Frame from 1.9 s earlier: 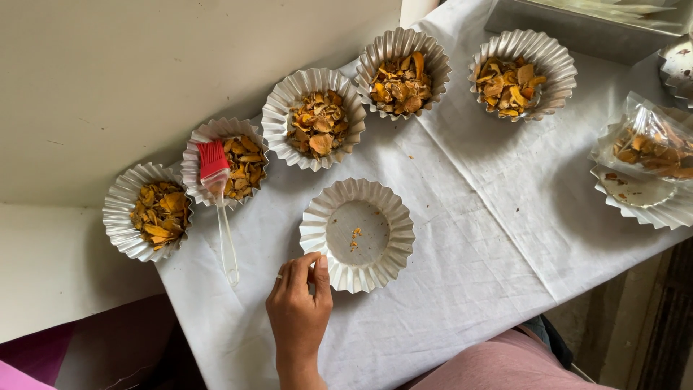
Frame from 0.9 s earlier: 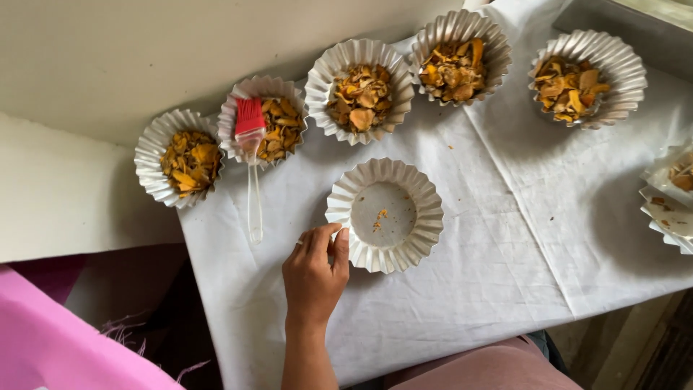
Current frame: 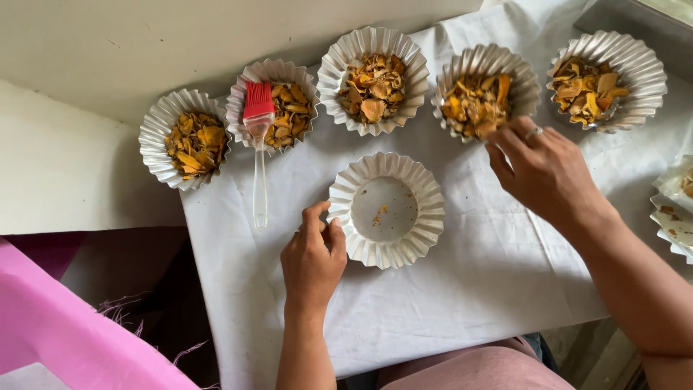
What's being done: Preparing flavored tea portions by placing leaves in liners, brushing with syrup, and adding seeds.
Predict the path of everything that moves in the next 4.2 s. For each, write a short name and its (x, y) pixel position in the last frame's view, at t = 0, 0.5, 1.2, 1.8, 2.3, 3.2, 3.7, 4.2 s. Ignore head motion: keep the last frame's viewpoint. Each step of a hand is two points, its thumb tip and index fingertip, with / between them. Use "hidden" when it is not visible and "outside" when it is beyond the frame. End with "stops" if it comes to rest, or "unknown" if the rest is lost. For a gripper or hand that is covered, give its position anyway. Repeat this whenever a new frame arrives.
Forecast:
red silicone brush with clear handle: (259, 152) (259, 152) (259, 152) (250, 149) (243, 144) (325, 256) (261, 249) (274, 207)
fluted metal tin, nearly empty: (386, 210) (361, 208) (351, 205) stops
fluted metal tin of dried orange slices: (486, 93) (464, 165) (452, 169) stops
rounded dried orange slice: hidden hidden hidden hidden hidden (421, 155) (385, 194) (320, 224)
left hand: (333, 224)/(326, 208) (307, 220)/(298, 205) (282, 212)/(256, 209) (255, 208)/(242, 192) (262, 136)/(238, 115) (313, 281)/(310, 267) (238, 274)/(226, 263) (256, 210)/(221, 191)
right hand: (491, 145)/(492, 137) (489, 214)/(485, 209) (491, 182)/(485, 151) (444, 182)/(458, 184) (448, 174)/(473, 188) (441, 163)/(433, 168) (397, 192)/(389, 188) (457, 192)/(459, 175)

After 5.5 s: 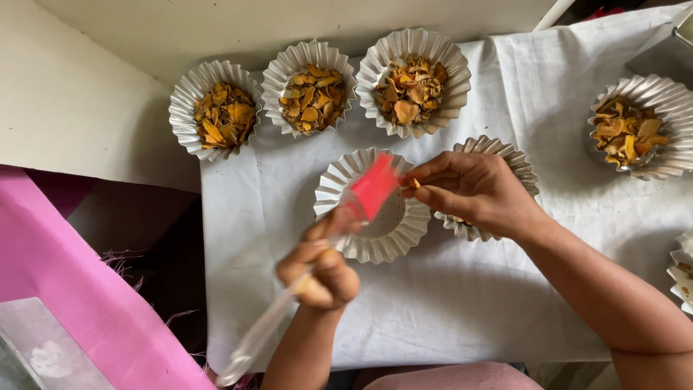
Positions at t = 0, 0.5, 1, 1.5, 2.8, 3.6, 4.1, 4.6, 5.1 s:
red silicone brush with clear handle: (319, 255) (281, 217) (299, 227) (327, 256) (335, 251) (337, 259) (322, 252) (336, 261) (357, 279)
small dried orange slice: (415, 184) (383, 204) (383, 204) hidden hidden hidden hidden hidden hidden
long dried orange slice: hidden hidden hidden (418, 185) hidden hidden (368, 232) stops
left hand: (326, 256)/(317, 248) (296, 211)/(264, 209) (327, 213)/(299, 204) (352, 235)/(328, 231) (365, 227)/(343, 221) (363, 231)/(345, 226) (348, 229)/(346, 204) (365, 245)/(348, 239) (381, 260)/(359, 255)
right hand: (419, 198)/(410, 178) (468, 169)/(462, 157) (458, 190)/(468, 188) (440, 190)/(440, 186) (473, 189)/(473, 193) (438, 191)/(433, 188) (472, 198)/(491, 192) (470, 179)/(459, 168) (429, 194)/(420, 189)

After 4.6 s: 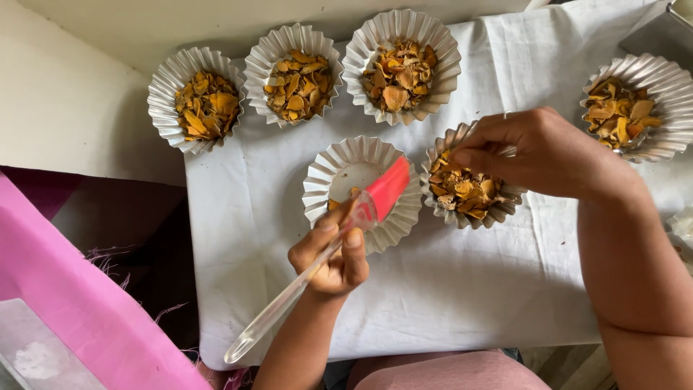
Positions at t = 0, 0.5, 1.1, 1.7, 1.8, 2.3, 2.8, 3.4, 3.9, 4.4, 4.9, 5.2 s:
red silicone brush with clear handle: (327, 251) (348, 269) (304, 245) (306, 246) (309, 248) (329, 249) (344, 256) (349, 261) (315, 251) (323, 253) (328, 249) (333, 262)
left hand: (355, 234)/(339, 229) (372, 249)/(349, 246) (318, 231)/(293, 227) (325, 228)/(302, 222) (334, 229)/(310, 217) (360, 229)/(338, 220) (379, 235)/(375, 222) (375, 237)/(374, 211) (341, 230)/(318, 216) (353, 227)/(351, 201) (359, 229)/(338, 212) (361, 254)/(334, 238)
right hand: (462, 165)/(451, 153) (420, 181)/(412, 176) (450, 171)/(464, 164) (460, 172)/(461, 167) (466, 171)/(464, 171) (480, 171)/(463, 158) (475, 178)/(474, 164) (427, 181)/(439, 174) (469, 189)/(468, 187) (475, 187)/(476, 188) (480, 174)/(472, 167) (438, 190)/(413, 173)

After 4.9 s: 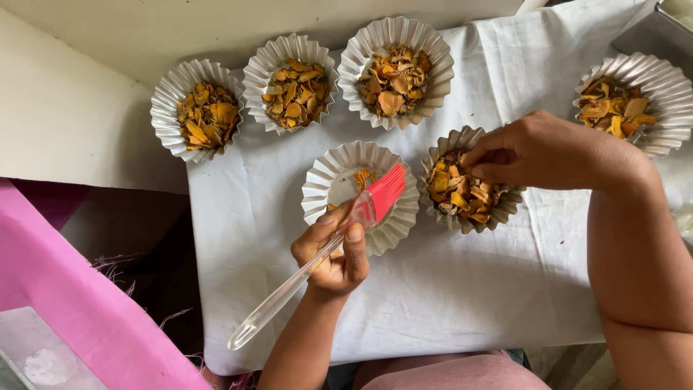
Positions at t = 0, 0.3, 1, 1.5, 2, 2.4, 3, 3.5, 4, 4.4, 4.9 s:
red silicone brush with clear handle: (325, 251) (330, 264) (298, 255) (312, 254) (354, 268) (318, 265) (298, 253) (308, 254) (301, 264) (281, 253) (303, 247)
dried orange slice: hidden hidden hidden hidden hidden (396, 201) (375, 204) stops
dried orange slice: hidden hidden hidden hidden hidden hidden hidden hidden (422, 181) (401, 187) hidden
left hand: (355, 231)/(334, 215) (357, 255)/(330, 241) (319, 236)/(293, 233) (337, 227)/(327, 203) (378, 246)/(367, 244) (344, 248)/(321, 245) (325, 230)/(297, 226) (339, 231)/(313, 216) (328, 242)/(299, 237) (307, 222)/(281, 221) (333, 224)/(302, 216)
right hand: (475, 175)/(467, 168) (432, 192)/(408, 175) (411, 204)/(394, 167) (439, 175)/(454, 170) (427, 194)/(423, 192) (417, 196)/(415, 192) (456, 187)/(454, 160) (463, 184)/(468, 191) (433, 179)/(430, 161) (416, 186)/(416, 172) (461, 194)/(466, 175)

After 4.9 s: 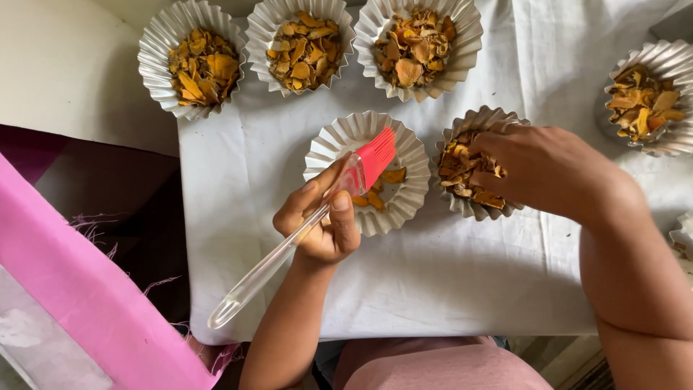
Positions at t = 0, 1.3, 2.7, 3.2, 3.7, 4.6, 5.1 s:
red silicone brush with clear handle: (310, 222) (326, 249) (317, 232) (349, 252) (310, 220) (318, 228) (279, 211)
left hand: (343, 200)/(311, 188) (354, 234)/(328, 233) (347, 215)/(325, 195) (378, 224)/(368, 215) (341, 196)/(314, 179) (342, 213)/(311, 203) (301, 188)/(276, 184)
right hand: (474, 178)/(480, 158) (468, 172)/(453, 156) (482, 164)/(474, 154) (429, 161)/(440, 137) (479, 146)/(472, 129) (468, 168)/(459, 155) (428, 185)/(414, 152)

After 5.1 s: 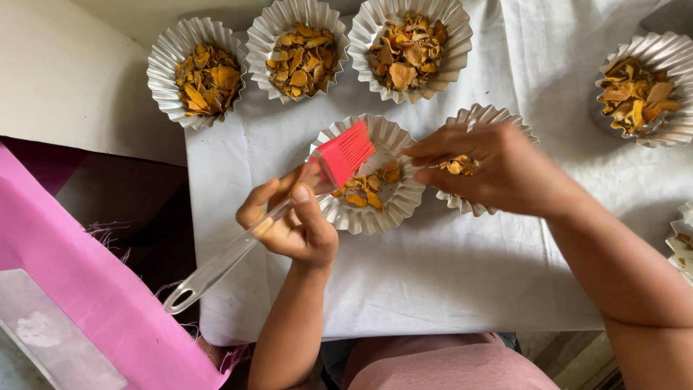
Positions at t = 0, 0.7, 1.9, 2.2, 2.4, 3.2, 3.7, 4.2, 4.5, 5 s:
red silicone brush with clear handle: (276, 212) (284, 203) (315, 231) (299, 224) (275, 216) (281, 181) (315, 251) (345, 255) (286, 233) (304, 233)
dried orange slice: hidden hidden (411, 170) (399, 166) (381, 171) hidden hidden hidden hidden hidden
left hand: (297, 190)/(273, 186) (311, 185)/(286, 174) (337, 216)/(308, 207) (330, 202)/(305, 194) (284, 202)/(260, 195) (300, 175)/(266, 153) (345, 229)/(316, 227) (381, 216)/(374, 211) (315, 205)/(295, 201) (338, 203)/(318, 196)
right hand: (418, 183)/(405, 151) (454, 163)/(440, 145) (430, 181)/(420, 130) (420, 169)/(409, 125) (422, 172)/(411, 134) (461, 179)/(470, 180) (457, 159)/(446, 149) (413, 163)/(411, 163) (412, 165)/(394, 151) (459, 168)/(474, 172)

